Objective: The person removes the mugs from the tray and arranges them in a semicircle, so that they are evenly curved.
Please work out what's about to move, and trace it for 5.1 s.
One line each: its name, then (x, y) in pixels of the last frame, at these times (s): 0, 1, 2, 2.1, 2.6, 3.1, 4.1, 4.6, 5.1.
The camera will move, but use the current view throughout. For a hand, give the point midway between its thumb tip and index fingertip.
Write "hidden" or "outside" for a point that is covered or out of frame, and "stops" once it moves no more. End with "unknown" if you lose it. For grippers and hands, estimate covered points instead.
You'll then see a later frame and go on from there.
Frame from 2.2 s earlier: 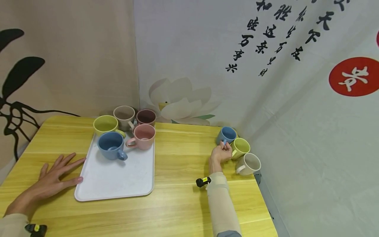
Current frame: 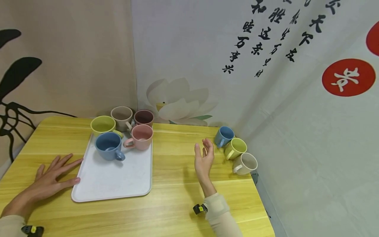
wide blue mug: (109, 146) (109, 146) (109, 146) (109, 146) (109, 142) (111, 145) (124, 156) (138, 157) (155, 155)
right hand: (198, 141) (146, 150) (118, 152) (117, 152) (114, 152) (116, 153) (131, 164) (145, 167) (161, 165)

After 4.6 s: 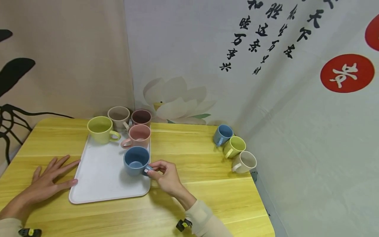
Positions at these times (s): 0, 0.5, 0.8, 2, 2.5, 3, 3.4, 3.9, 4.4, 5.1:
wide blue mug: (137, 161) (154, 157) (166, 155) (188, 139) (194, 132) (202, 128) (204, 126) (207, 126) stops
right hand: (144, 170) (160, 168) (171, 166) (190, 149) (194, 141) (200, 135) (202, 133) (204, 133) stops

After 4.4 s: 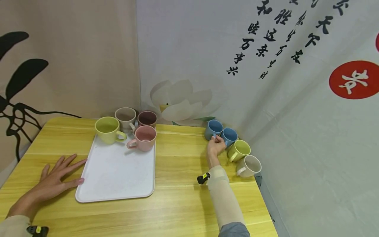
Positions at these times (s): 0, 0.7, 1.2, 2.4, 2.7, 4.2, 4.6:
right hand: (210, 136) (211, 136) (211, 136) (206, 140) (198, 141) (162, 147) (153, 149)

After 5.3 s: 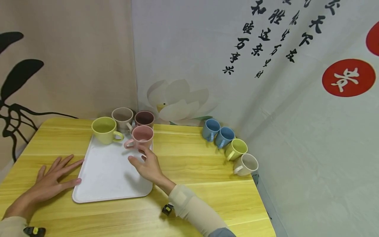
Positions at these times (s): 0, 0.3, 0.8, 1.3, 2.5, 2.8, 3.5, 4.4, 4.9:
pink mug: (143, 137) (143, 137) (143, 137) (142, 136) (142, 140) (142, 141) (141, 143) (147, 142) (161, 139)
right hand: (130, 151) (123, 150) (119, 148) (118, 147) (141, 150) (142, 148) (143, 149) (151, 149) (165, 145)

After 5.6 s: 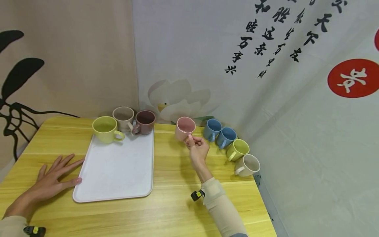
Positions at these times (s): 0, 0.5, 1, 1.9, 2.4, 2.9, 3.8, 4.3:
pink mug: (185, 128) (192, 127) (195, 127) (196, 127) stops
right hand: (186, 136) (193, 133) (195, 132) (195, 132) (197, 133) (198, 133) (201, 138) (190, 139)

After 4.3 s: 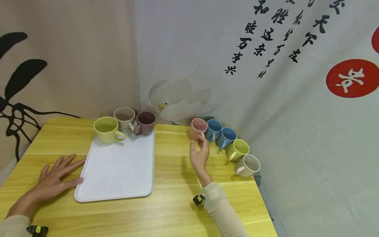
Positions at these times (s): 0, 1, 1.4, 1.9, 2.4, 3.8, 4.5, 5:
right hand: (191, 139) (159, 140) (150, 140) (140, 137) (135, 132) (132, 133) (143, 134) (149, 133)

